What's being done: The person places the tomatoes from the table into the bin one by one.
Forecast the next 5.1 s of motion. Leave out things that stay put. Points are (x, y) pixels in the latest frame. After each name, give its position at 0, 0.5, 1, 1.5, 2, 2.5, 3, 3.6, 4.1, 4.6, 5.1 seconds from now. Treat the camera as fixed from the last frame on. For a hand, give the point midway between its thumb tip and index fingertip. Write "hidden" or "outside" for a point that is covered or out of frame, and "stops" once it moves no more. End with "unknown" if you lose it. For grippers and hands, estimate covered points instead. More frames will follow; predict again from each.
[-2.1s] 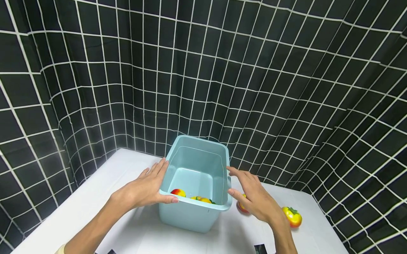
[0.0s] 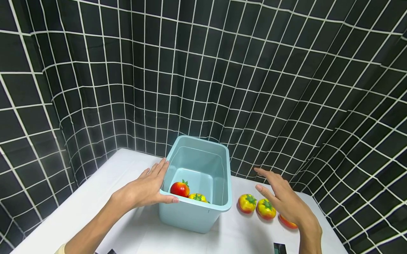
yellow-red tomato: (287, 222) (287, 222) (287, 222) (287, 222) (287, 222) (287, 222) (287, 222) (287, 222) (287, 222) (290, 219) (292, 214)

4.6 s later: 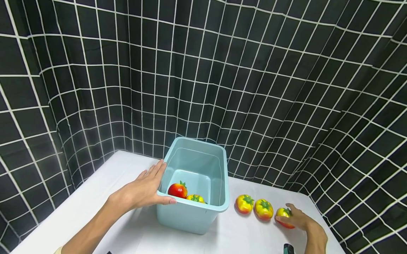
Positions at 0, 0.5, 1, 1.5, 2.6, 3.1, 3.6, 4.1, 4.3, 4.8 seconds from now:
yellow-red tomato: (285, 217) (287, 212) (287, 201) (287, 193) (259, 177) (232, 177) (175, 193) stops
right hand: (286, 213) (287, 211) (287, 199) (286, 191) (258, 175) (234, 175) (220, 179) (225, 177) (226, 177) (233, 175)

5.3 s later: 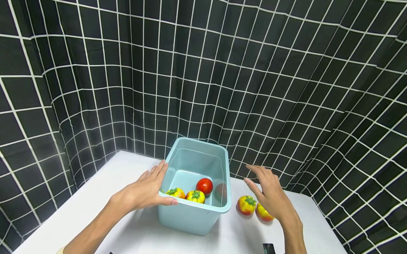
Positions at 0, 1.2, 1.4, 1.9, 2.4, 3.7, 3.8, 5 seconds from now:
yellow-red tomato: (265, 212) (265, 212) (265, 212) (265, 211) (266, 210) (247, 180) (240, 179) hidden
right hand: (250, 174) (267, 202) (267, 204) (266, 208) (266, 208) (244, 177) (236, 177) (232, 180)

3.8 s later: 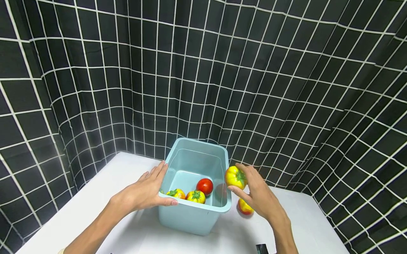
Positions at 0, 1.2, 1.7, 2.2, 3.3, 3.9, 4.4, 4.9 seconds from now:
yellow-red tomato: (245, 207) (245, 207) (245, 207) (245, 207) (246, 205) (251, 207) (254, 191) (241, 172)
right hand: (235, 177) (231, 180) (242, 179) (252, 185) (251, 207) (254, 208) (255, 190) (245, 170)

